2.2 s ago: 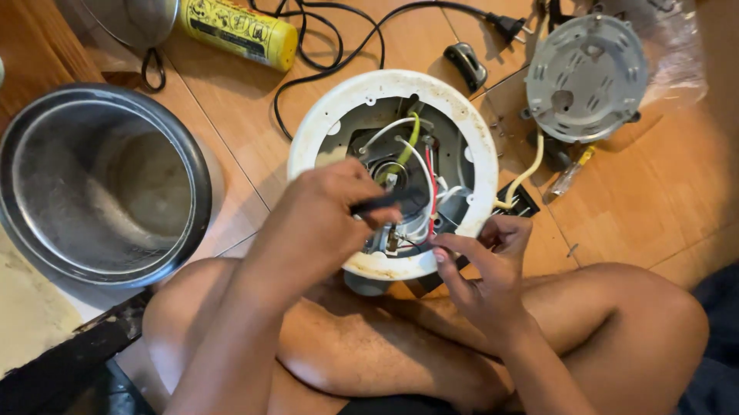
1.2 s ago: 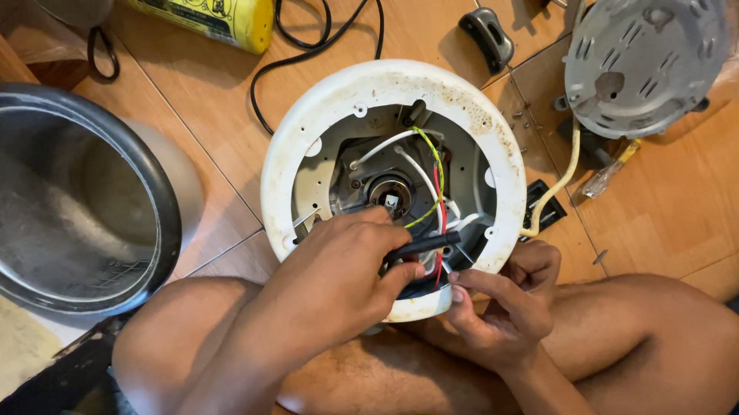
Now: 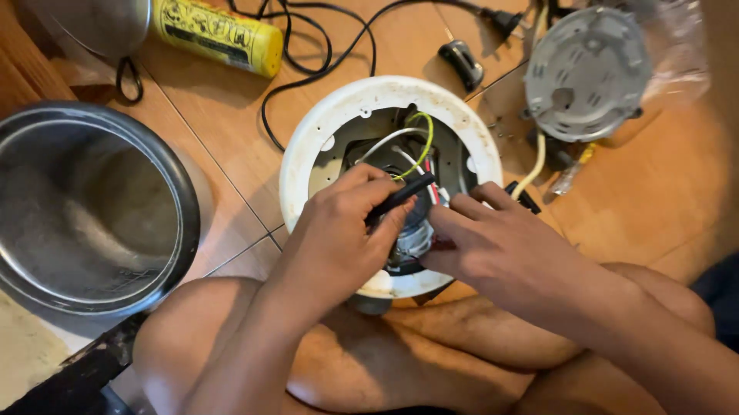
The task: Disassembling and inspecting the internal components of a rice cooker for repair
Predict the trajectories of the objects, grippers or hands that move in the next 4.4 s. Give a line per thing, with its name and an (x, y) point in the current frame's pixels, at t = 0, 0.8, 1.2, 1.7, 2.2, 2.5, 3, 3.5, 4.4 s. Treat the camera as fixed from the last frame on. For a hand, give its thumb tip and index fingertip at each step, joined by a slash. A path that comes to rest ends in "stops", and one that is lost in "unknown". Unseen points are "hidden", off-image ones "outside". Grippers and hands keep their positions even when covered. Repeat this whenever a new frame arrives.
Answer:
black screwdriver: (398, 197) (386, 195) (395, 209) (372, 238) (285, 192) (292, 151) (442, 219) (407, 189) (415, 193)
yellow-green wire: (428, 141) (422, 139) (421, 152) (401, 153) (333, 139) (331, 101) (447, 144) (424, 111) (428, 117)
left hand: (406, 206)/(409, 199) (400, 203)/(409, 185) (388, 217)/(399, 200) (332, 247)/(375, 182) (363, 201)/(361, 176) (311, 167)/(327, 169) (443, 222)/(468, 206) (424, 175)/(445, 176) (427, 188)/(446, 184)
right hand: (440, 256)/(444, 260) (425, 246)/(431, 242) (403, 241)/(407, 233) (442, 234)/(427, 253) (443, 242)/(434, 258) (437, 242)/(427, 248) (610, 162)/(601, 157) (571, 247)/(574, 239) (521, 201)/(523, 192)

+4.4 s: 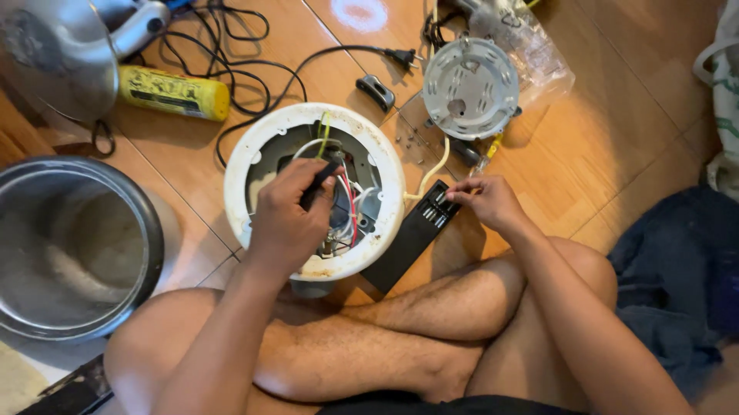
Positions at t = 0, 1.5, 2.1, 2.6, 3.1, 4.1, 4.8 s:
white rice cooker body: (314, 194) (318, 198) (321, 195) (319, 196) (321, 199) (335, 201) (342, 190)
black screwdriver: (319, 182) (267, 190) (331, 203) (330, 200) (334, 203) (304, 193) (331, 202)
yellow-green wire: (326, 127) (282, 167) (361, 180) stops
left hand: (328, 178)/(342, 172) (285, 190)/(301, 186) (336, 215)/(333, 210) (340, 208)/(342, 194) (341, 213)/(345, 197) (327, 189)/(324, 184) (360, 209)/(335, 192)
right hand: (449, 197)/(450, 189) (326, 249)/(329, 251) (334, 254)/(335, 244) (332, 258)/(340, 254) (334, 259)/(340, 253) (351, 255)/(356, 245) (345, 285)/(376, 247)

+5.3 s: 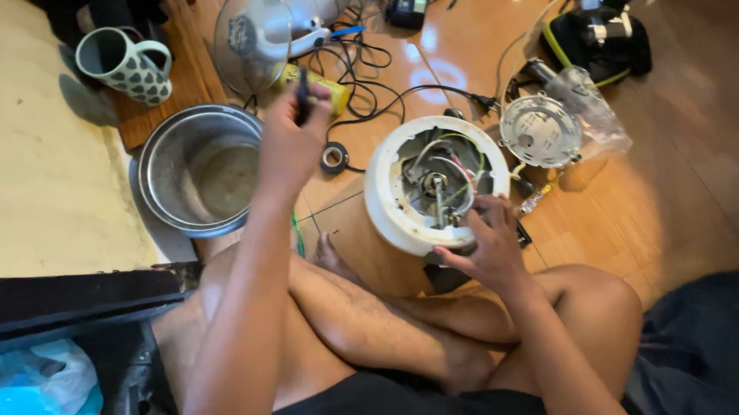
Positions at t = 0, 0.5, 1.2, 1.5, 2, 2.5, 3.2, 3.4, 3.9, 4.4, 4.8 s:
white rice cooker body: (436, 186) (424, 183) (424, 184) (423, 183) (420, 182) (417, 171) (417, 171) (420, 167) (426, 169) (425, 171) (427, 158)
black screwdriver: (303, 98) (368, 142) (372, 142) (373, 141) (378, 142) (401, 168) (295, 118) (334, 137) (334, 119) (351, 118) (383, 133)
yellow-green wire: (476, 156) (476, 156) (464, 159) (459, 160) (491, 144) (481, 148) (372, 110) (405, 135) (397, 142) (489, 153) (489, 153)
left hand: (325, 103)/(328, 94) (387, 157)/(384, 134) (388, 154)/(387, 138) (388, 154)/(388, 138) (387, 153)/(384, 137) (435, 179)/(438, 176) (324, 107)/(322, 107) (369, 135)/(364, 132) (360, 130)/(352, 126) (374, 128)/(362, 118) (399, 136)/(390, 129)
right hand: (436, 250)/(467, 226) (422, 240)/(437, 226) (460, 179)/(467, 171) (448, 182)/(451, 174) (488, 153)/(489, 147) (477, 157)/(480, 152) (459, 188)/(456, 184) (458, 187)/(456, 182) (468, 188)/(460, 178) (441, 191)/(452, 173) (488, 180)/(495, 157)

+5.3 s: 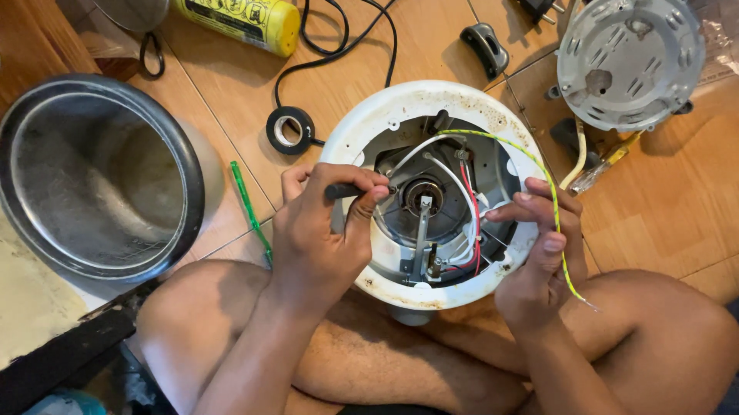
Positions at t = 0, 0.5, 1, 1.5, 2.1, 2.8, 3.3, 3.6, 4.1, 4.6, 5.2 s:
white rice cooker body: (430, 196) (434, 196) (425, 212) (414, 218) (414, 218) (414, 218) (420, 217) (421, 199) (413, 166) (404, 181) (408, 194)
black screwdriver: (350, 190) (349, 186) (384, 229) (377, 211) (417, 165) (421, 181) (309, 207) (327, 202) (294, 154) stops
yellow-green wire: (548, 179) (548, 179) (559, 178) (442, 222) (521, 182) (527, 164) stops
left hand: (376, 186)/(366, 189) (377, 185)/(363, 186) (358, 236)/(396, 227) (394, 219)/(406, 179) (398, 176)/(396, 175) (403, 181)/(427, 164) (360, 240)/(314, 163) (342, 219)/(315, 146) (327, 166)/(309, 101) (325, 162)/(305, 107) (328, 179)/(298, 129)
right hand: (560, 242)/(519, 209) (561, 241)/(523, 206) (590, 234)/(540, 232) (447, 307)/(432, 289) (493, 171)/(496, 153) (512, 212)/(490, 201) (484, 253)/(481, 241) (504, 226)/(502, 194) (451, 240)/(474, 213) (455, 236)/(468, 209) (395, 195)/(415, 182)

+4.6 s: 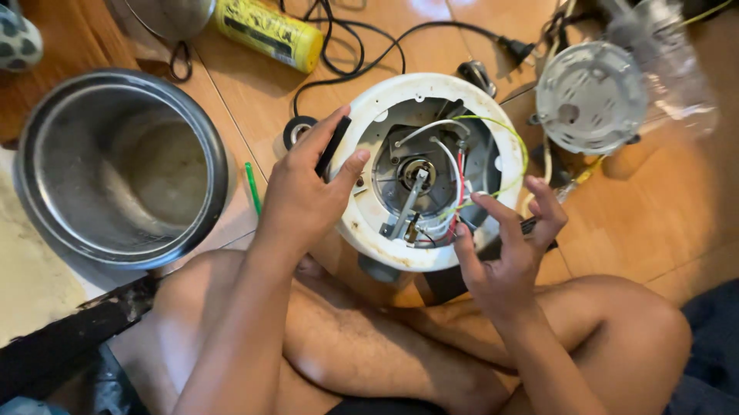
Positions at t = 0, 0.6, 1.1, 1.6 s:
white rice cooker body: (425, 174) (423, 189) (423, 194) (416, 182)
black screwdriver: (333, 146) (332, 149) (368, 175) (421, 171)
left hand: (361, 152)/(346, 107) (356, 171)/(336, 126) (382, 173)/(378, 158) (416, 188)/(419, 170)
right hand: (463, 225)/(477, 200) (411, 190)/(429, 179) (416, 185)/(430, 177) (422, 183)/(436, 175)

